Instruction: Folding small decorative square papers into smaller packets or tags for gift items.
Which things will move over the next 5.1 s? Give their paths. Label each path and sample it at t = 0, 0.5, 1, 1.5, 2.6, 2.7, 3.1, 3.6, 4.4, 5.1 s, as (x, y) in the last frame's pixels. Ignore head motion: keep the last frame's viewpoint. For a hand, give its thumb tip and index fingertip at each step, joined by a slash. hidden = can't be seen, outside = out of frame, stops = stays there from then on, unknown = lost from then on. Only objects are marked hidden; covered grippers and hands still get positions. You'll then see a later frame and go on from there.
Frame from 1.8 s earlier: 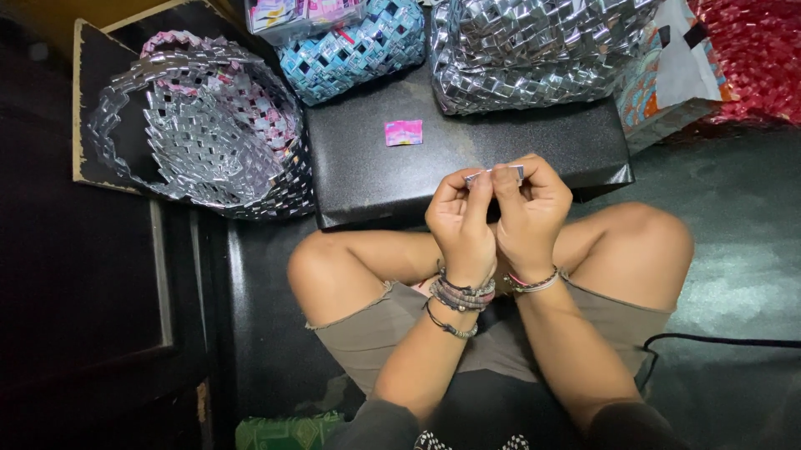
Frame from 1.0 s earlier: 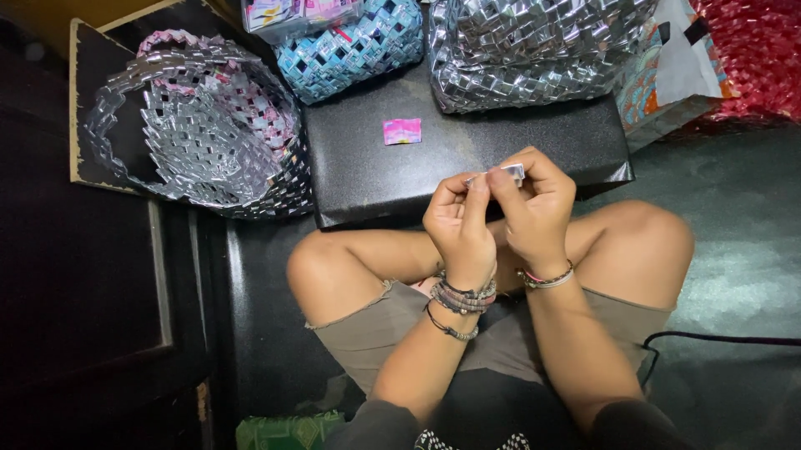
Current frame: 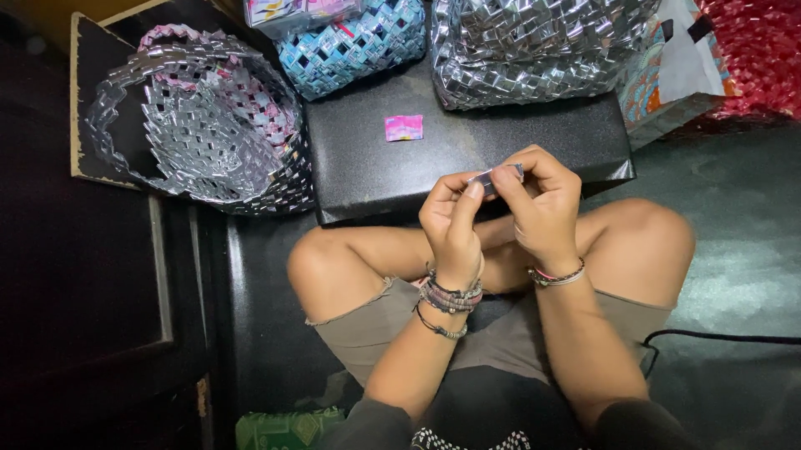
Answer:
silver and pink foil wrapper: (493, 179) (496, 177) (486, 176) (482, 176) (482, 174) (483, 174) (479, 178) (469, 183) (471, 194) (472, 195)
left hand: (480, 180)/(483, 177) (473, 175)/(473, 168) (478, 180)/(480, 174) (475, 184)/(480, 179) (457, 178)/(475, 189) (459, 179)/(475, 189) (472, 185)/(468, 160) (453, 184)/(456, 177) (459, 187)/(462, 189) (459, 186)/(460, 192)
right hand: (490, 168)/(494, 182) (515, 157)/(510, 183) (518, 163)/(498, 181) (505, 176)/(513, 141) (499, 179)/(510, 151) (500, 179)/(511, 151) (499, 184)/(509, 157) (484, 192)/(476, 179) (482, 196)/(488, 190) (486, 191)/(488, 194)

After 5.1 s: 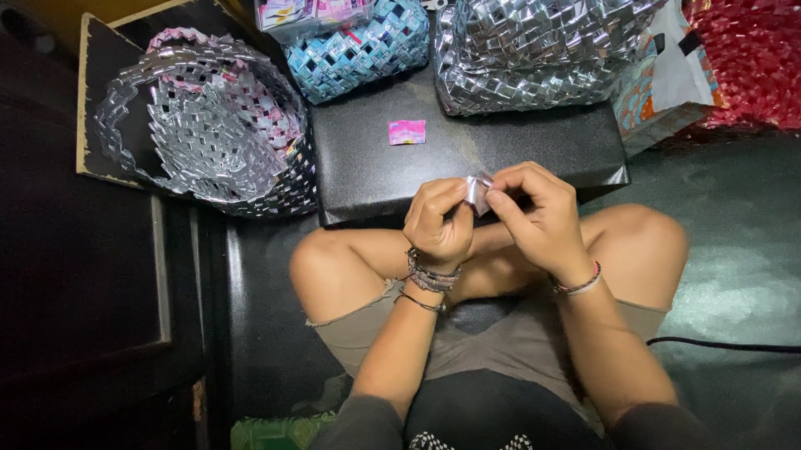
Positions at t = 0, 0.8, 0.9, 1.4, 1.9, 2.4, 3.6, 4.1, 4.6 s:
silver and pink foil wrapper: (478, 194) (506, 202) (517, 211) (525, 223) (525, 220) (531, 219) (549, 247) (562, 234) (551, 236)
left hand: (465, 185)/(467, 190) (487, 191)/(495, 181) (495, 194)/(512, 190) (511, 218)/(502, 202) (519, 220)/(525, 207) (526, 221)/(531, 205) (535, 255)/(547, 234) (561, 238)/(561, 226) (545, 234)/(548, 228)
right hand: (492, 190)/(493, 193) (505, 203)/(519, 176) (516, 213)/(535, 181) (535, 234)/(560, 198) (541, 221)/(536, 209) (548, 220)/(542, 208) (559, 261)/(563, 231) (579, 234)/(576, 229) (569, 223)/(560, 225)

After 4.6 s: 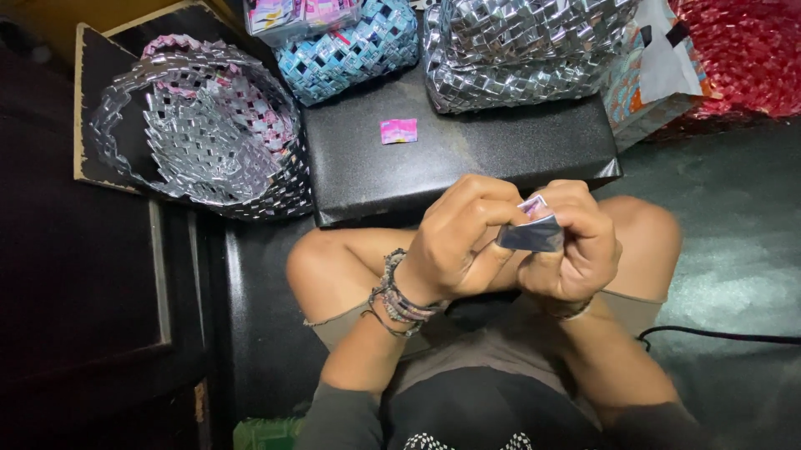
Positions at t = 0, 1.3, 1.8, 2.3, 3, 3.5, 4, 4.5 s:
silver and pink foil wrapper: (531, 228) (531, 237) (534, 225) (527, 228) (543, 248) (527, 252) (522, 255) (509, 210)
left hand: (522, 225)/(526, 219) (519, 216)/(511, 219) (511, 204)/(518, 203) (519, 207)/(521, 205) (539, 233)/(543, 234) (524, 251)/(530, 246) (506, 260)/(482, 245) (492, 213)/(489, 210)
right hand: (549, 214)/(542, 217) (542, 245)/(555, 221) (536, 224)/(571, 212) (537, 215)/(546, 209) (556, 238)/(564, 224) (535, 260)/(533, 248) (542, 279)/(549, 259) (523, 225)/(522, 214)

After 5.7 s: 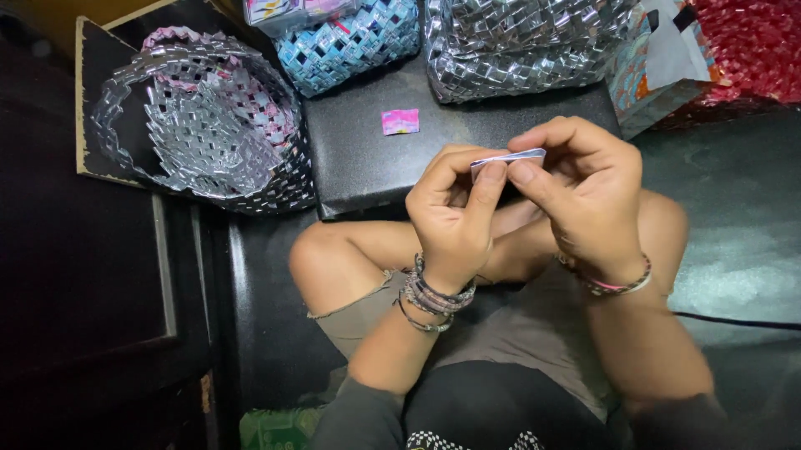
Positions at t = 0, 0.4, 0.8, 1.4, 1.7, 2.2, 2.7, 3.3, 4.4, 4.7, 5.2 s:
silver and pink foil wrapper: (507, 159) (508, 166) (507, 171) (500, 179) (495, 178) (497, 183) (500, 174) (506, 181) (492, 173) (494, 176) (491, 189)
left hand: (495, 164)/(502, 164) (488, 168)/(501, 171) (500, 166)/(501, 165) (481, 170)/(491, 177) (495, 176)/(493, 177) (467, 174)/(485, 179) (483, 178)/(478, 160) (506, 187)/(500, 177) (488, 182)/(468, 152) (495, 187)/(473, 149) (497, 197)/(482, 206)
right hand: (511, 163)/(521, 143) (524, 158)/(527, 163) (520, 158)/(519, 170) (522, 162)/(514, 176) (504, 169)/(505, 174) (526, 168)/(513, 178) (520, 184)/(524, 177) (506, 183)/(508, 173) (495, 191)/(503, 145) (499, 186)/(503, 149) (506, 191)/(494, 176)

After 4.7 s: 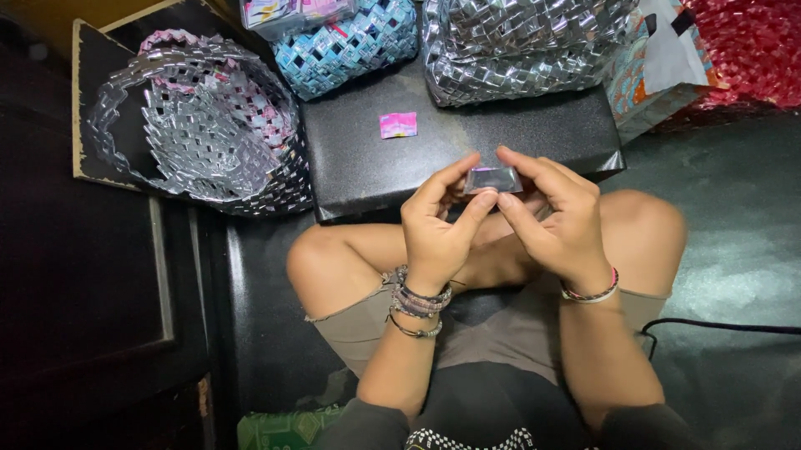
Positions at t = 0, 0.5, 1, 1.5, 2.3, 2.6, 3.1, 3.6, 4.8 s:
silver and pink foil wrapper: (492, 180) (490, 193) (494, 194) (485, 176) (504, 193) (504, 192) (508, 192) (500, 194) (499, 181)
left hand: (493, 191)/(471, 153) (496, 201)/(480, 210) (484, 192)/(482, 199) (478, 184)/(478, 186) (493, 195)/(495, 185) (490, 194)/(497, 188) (498, 195)/(500, 195) (497, 190)/(493, 180) (493, 175)/(492, 173)
right hand: (498, 190)/(501, 153) (505, 195)/(492, 180) (502, 193)/(505, 197) (482, 193)/(493, 170) (515, 191)/(519, 185) (517, 194)/(516, 193) (520, 189)/(517, 192) (512, 188)/(523, 188) (505, 176)/(505, 174)

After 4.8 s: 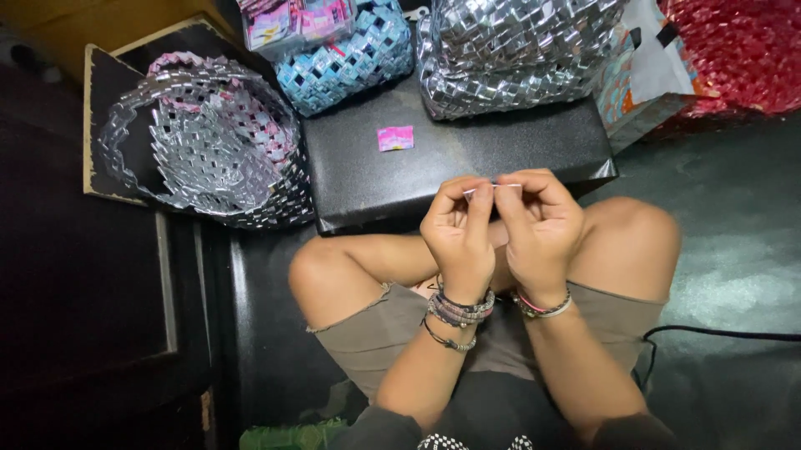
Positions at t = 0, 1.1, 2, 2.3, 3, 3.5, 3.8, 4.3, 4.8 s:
silver and pink foil wrapper: (493, 189) (478, 174) (489, 195) (494, 201) (499, 196) (492, 182) (492, 182) (486, 180) (497, 193)
left hand: (486, 184)/(486, 181) (474, 187)/(468, 174) (473, 197)/(472, 190) (471, 203)/(472, 198) (481, 191)/(477, 193) (487, 186)/(491, 189) (483, 187)/(488, 188) (484, 185)/(482, 166) (481, 194)/(488, 183)
right hand: (499, 184)/(499, 182) (489, 177)/(495, 171) (504, 195)/(499, 185) (516, 199)/(513, 193) (520, 194)/(512, 207) (523, 174)/(514, 187) (499, 178)/(497, 166) (485, 183)/(490, 163) (509, 189)/(508, 182)

